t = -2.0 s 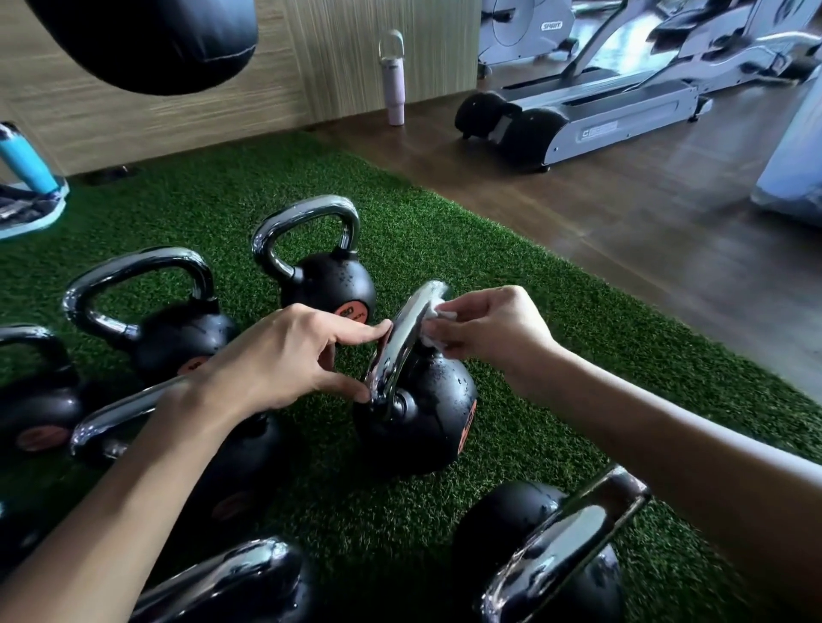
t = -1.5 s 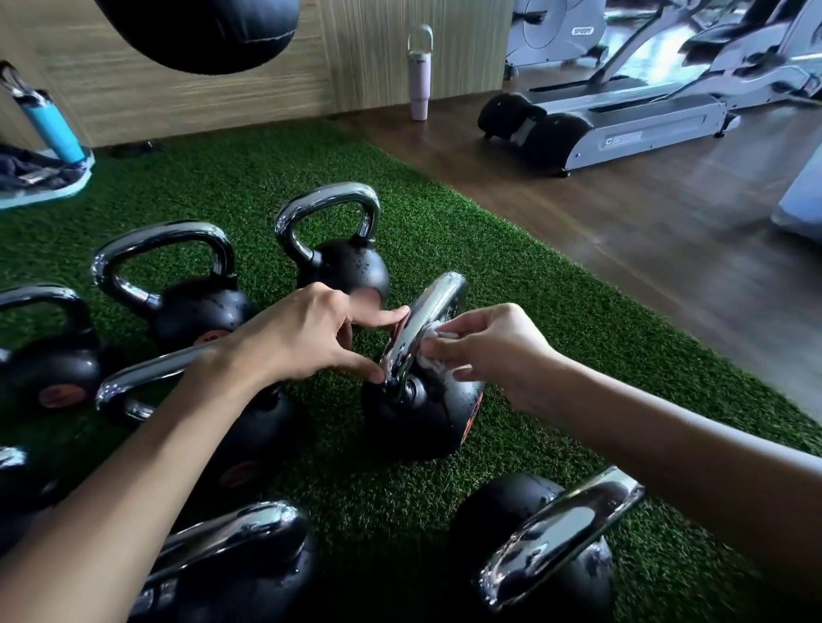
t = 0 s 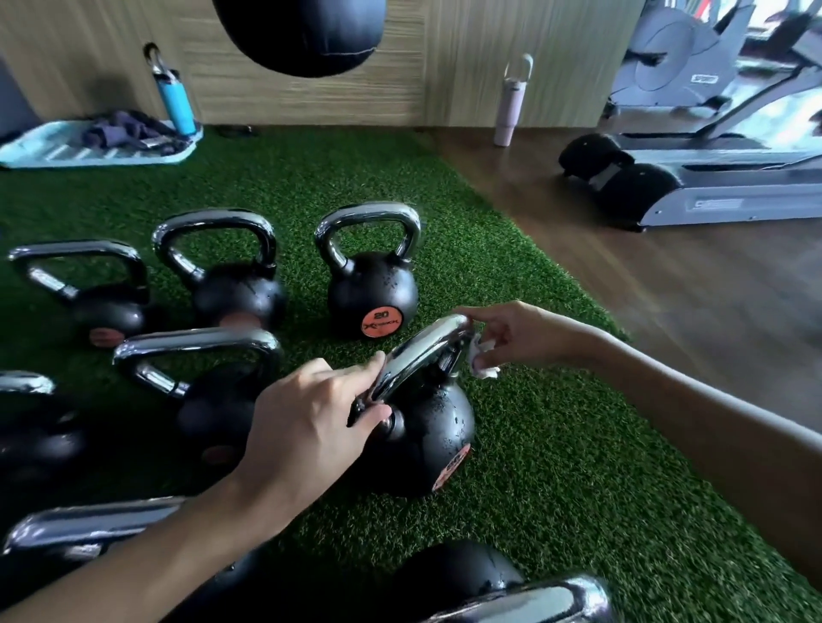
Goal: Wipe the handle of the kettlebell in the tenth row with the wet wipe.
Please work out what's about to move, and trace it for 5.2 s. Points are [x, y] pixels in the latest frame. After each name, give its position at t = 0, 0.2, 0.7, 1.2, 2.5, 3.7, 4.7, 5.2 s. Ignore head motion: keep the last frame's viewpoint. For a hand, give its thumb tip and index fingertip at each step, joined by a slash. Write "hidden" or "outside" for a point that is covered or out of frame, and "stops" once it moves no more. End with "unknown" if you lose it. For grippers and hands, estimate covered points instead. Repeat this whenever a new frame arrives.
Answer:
white wet wipe: [480, 358] [481, 362] [493, 448] [498, 367] [441, 358] [453, 390] [385, 404] [400, 354]
black kettlebell with chrome handle: [419, 414] [415, 413] [406, 406] [411, 397] [414, 404] [403, 401] [398, 424] [397, 418]
left hand: [380, 427]/[376, 367] [380, 420]/[382, 360] [366, 315]/[398, 297] [445, 323]/[412, 294] [453, 344]/[420, 290] [422, 372]/[392, 289] [401, 385]/[389, 308] [384, 381]/[384, 310]
right hand: [477, 365]/[451, 307] [477, 369]/[455, 314] [493, 460]/[466, 398] [498, 374]/[494, 348] [454, 374]/[444, 350] [449, 399]/[447, 379] [388, 414]/[376, 396] [392, 360]/[393, 351]

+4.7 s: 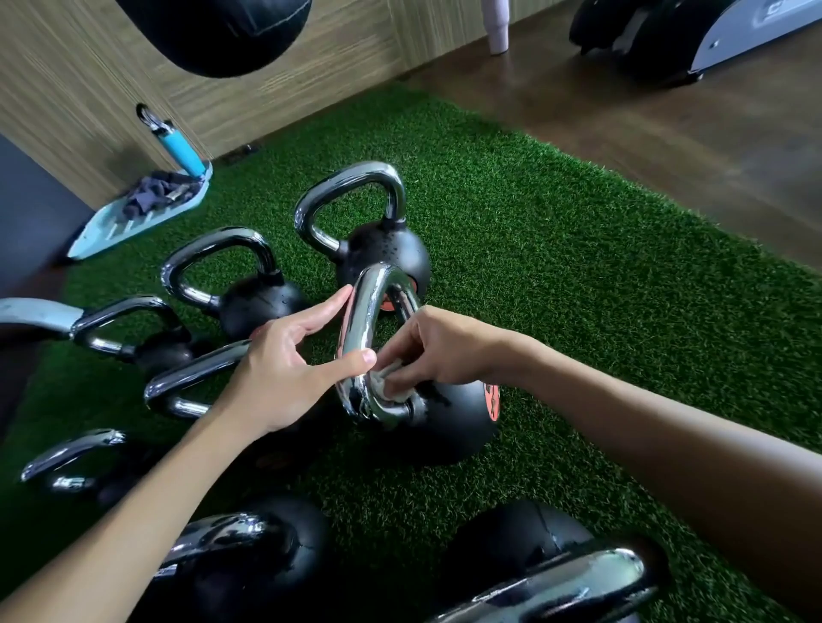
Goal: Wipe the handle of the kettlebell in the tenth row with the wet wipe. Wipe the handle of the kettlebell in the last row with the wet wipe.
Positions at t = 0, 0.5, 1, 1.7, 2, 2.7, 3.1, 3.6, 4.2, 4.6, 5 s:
white wet wipe: [383, 383] [380, 327] [377, 310] [404, 295] [445, 297] [440, 270] [456, 320] [473, 271] [380, 174] [354, 164] [323, 174]
black kettlebell with chrome handle: [424, 396] [419, 390] [415, 386] [419, 385] [434, 379] [431, 369] [407, 376] [408, 365] stops
black kettlebell with chrome handle: [375, 241] [375, 241] [375, 241] [375, 241] [375, 241] [375, 241] [375, 241] [375, 241] [375, 241] [356, 245] [354, 250]
left hand: [378, 362]/[352, 281] [355, 363]/[344, 286] [357, 362]/[347, 290] [364, 356]/[350, 282] [399, 356]/[381, 280] [385, 371]/[353, 301] [318, 361]/[324, 289] [303, 308]/[290, 291] [300, 204]/[292, 178] [327, 189]/[318, 175] [322, 194]/[313, 178]
right hand: [388, 392]/[372, 377] [372, 336]/[374, 326] [372, 315]/[379, 307] [395, 300]/[413, 300] [430, 299]/[446, 284] [438, 287]/[421, 266] [444, 321]/[434, 302] [462, 274]/[459, 263] [371, 177]/[385, 159] [348, 159]/[357, 151] [315, 166]/[312, 159]

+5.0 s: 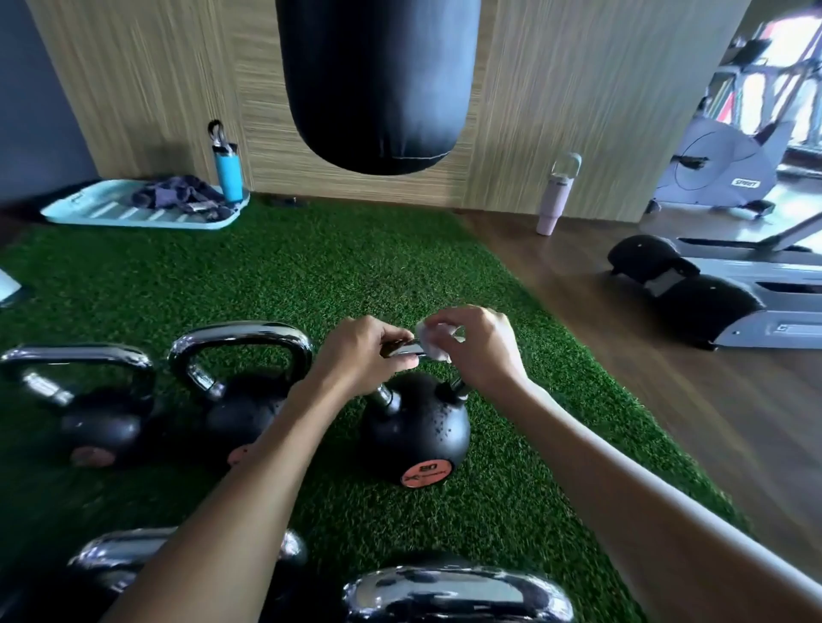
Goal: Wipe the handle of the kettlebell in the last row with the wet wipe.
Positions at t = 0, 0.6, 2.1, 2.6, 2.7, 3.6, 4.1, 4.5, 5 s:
white wet wipe: [432, 339] [458, 348] [479, 345] [422, 342] [405, 337] [411, 342] [407, 360] [395, 383] [433, 351]
black kettlebell with chrome handle: [415, 416] [424, 425] [433, 410] [425, 409] [425, 409] [427, 409] [431, 415] [432, 412] [444, 405]
left hand: [417, 353]/[408, 326] [410, 375]/[397, 344] [424, 352]/[415, 325] [414, 340]/[404, 319] [394, 332]/[386, 316] [411, 336]/[411, 312] [403, 346]/[402, 337] [395, 385]/[380, 373] [426, 346]/[409, 344]
right hand: [428, 329]/[426, 318] [455, 338]/[452, 343] [488, 339]/[493, 332] [419, 324]/[417, 327] [424, 321]/[426, 314] [445, 348]/[462, 346] [463, 363]/[477, 354] [452, 351]/[473, 355] [470, 353]/[497, 378]

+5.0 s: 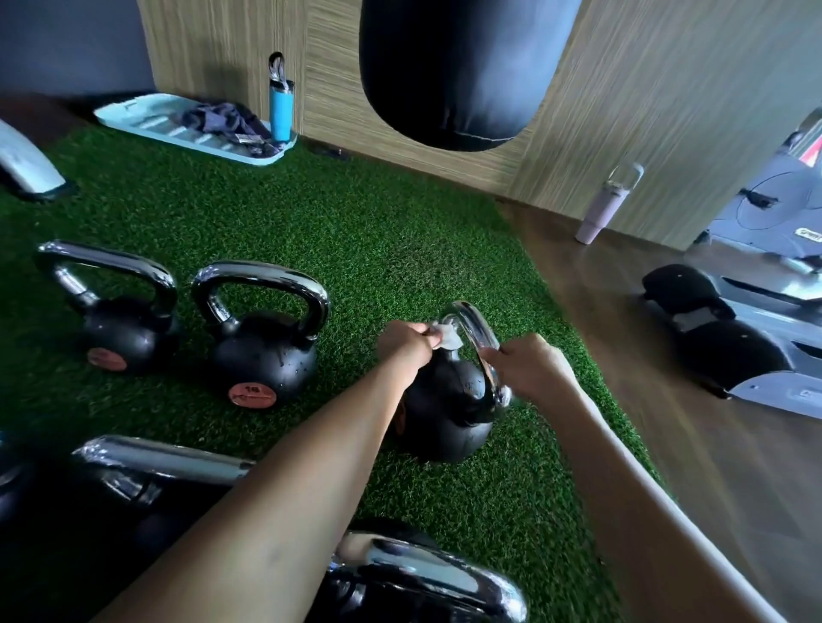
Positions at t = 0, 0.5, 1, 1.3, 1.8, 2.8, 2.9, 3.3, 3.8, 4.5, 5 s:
white wet wipe: [447, 335] [445, 311] [466, 319] [476, 353] [486, 406] [517, 357] [528, 346] [520, 366] [450, 386] [440, 341] [422, 318]
black kettlebell with chrome handle: [447, 390] [448, 387] [450, 391] [457, 391] [463, 389] [496, 404] [496, 404] [477, 401] [454, 408] [430, 410] [438, 409]
left hand: [441, 329]/[425, 323] [448, 309]/[437, 304] [473, 316]/[458, 308] [474, 360]/[467, 350] [483, 402]/[474, 383] [510, 364]/[504, 353] [505, 355]/[492, 346] [470, 326]/[459, 340] [441, 340]/[429, 354] [396, 346]/[383, 351] [412, 344]/[388, 342]
right hand: [484, 346]/[505, 376] [478, 342]/[498, 372] [485, 344]/[495, 365] [492, 345]/[491, 362] [484, 338]/[494, 365] [512, 366]/[505, 340] [526, 352]/[524, 337] [506, 376]/[508, 373] [439, 401]/[442, 385] [435, 336]/[436, 343] [414, 321]/[416, 328]

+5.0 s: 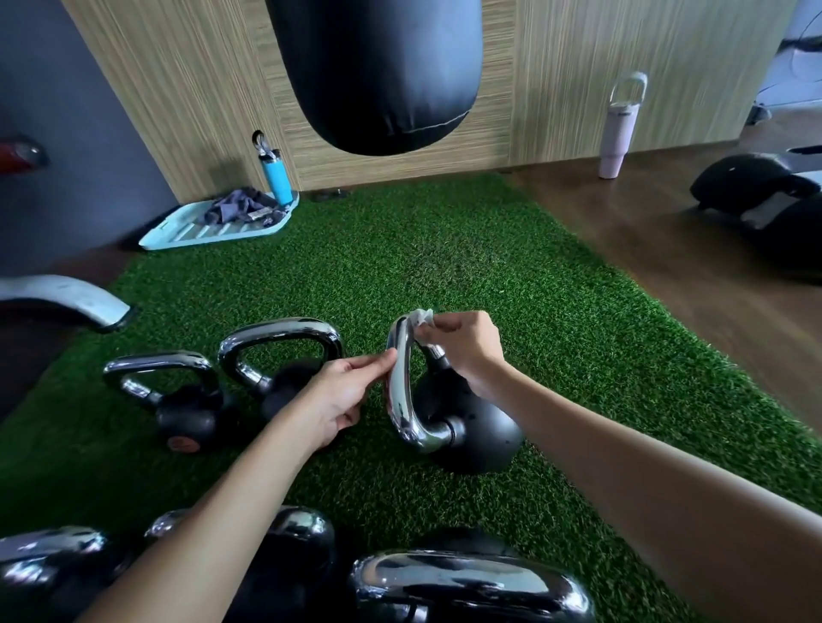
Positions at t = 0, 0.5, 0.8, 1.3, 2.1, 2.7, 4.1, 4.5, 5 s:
white wet wipe: [420, 321] [424, 334] [417, 385] [436, 430] [428, 423] [412, 388] [468, 336] [544, 324] [501, 319]
black kettlebell with chrome handle: [457, 406] [463, 403] [460, 403] [456, 400] [457, 406] [452, 409] [472, 394] [497, 392] [501, 388]
left hand: [404, 351]/[395, 355] [410, 345]/[400, 335] [411, 344]/[401, 332] [402, 348]/[389, 335] [399, 373]/[378, 342] [399, 375]/[378, 347] [448, 326]/[425, 304] [511, 324]/[482, 313] [515, 366]/[488, 359]
right hand: [413, 327]/[417, 333] [418, 341]/[420, 330] [422, 394]/[420, 383] [435, 434]/[438, 421] [444, 419]/[428, 413] [408, 409]/[403, 395] [472, 334]/[476, 333] [538, 325]/[547, 301] [511, 323]/[484, 286]

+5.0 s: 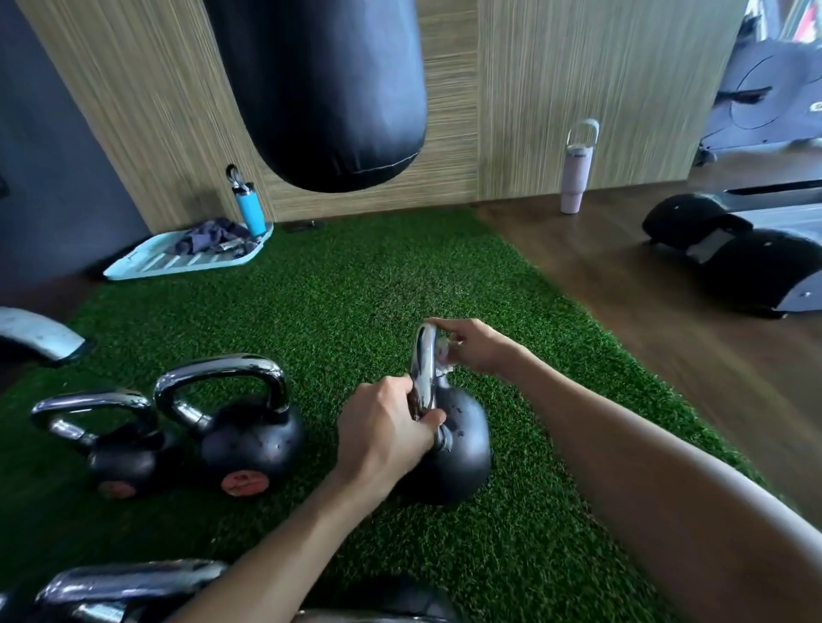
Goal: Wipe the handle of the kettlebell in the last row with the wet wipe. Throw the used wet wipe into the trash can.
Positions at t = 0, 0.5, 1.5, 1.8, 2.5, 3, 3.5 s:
white wet wipe: [444, 353] [451, 368] [432, 389] [435, 395] outside hidden hidden
black kettlebell with chrome handle: [444, 424] [416, 418] [395, 422] stops
left hand: [443, 404]/[418, 397] [364, 387]/[364, 355] [336, 379]/[333, 348] [344, 395]/[326, 340] outside/[502, 387] unknown
right hand: [454, 358]/[428, 321] [452, 367]/[439, 334] [432, 379]/[431, 373] [430, 387]/[433, 369] outside unknown

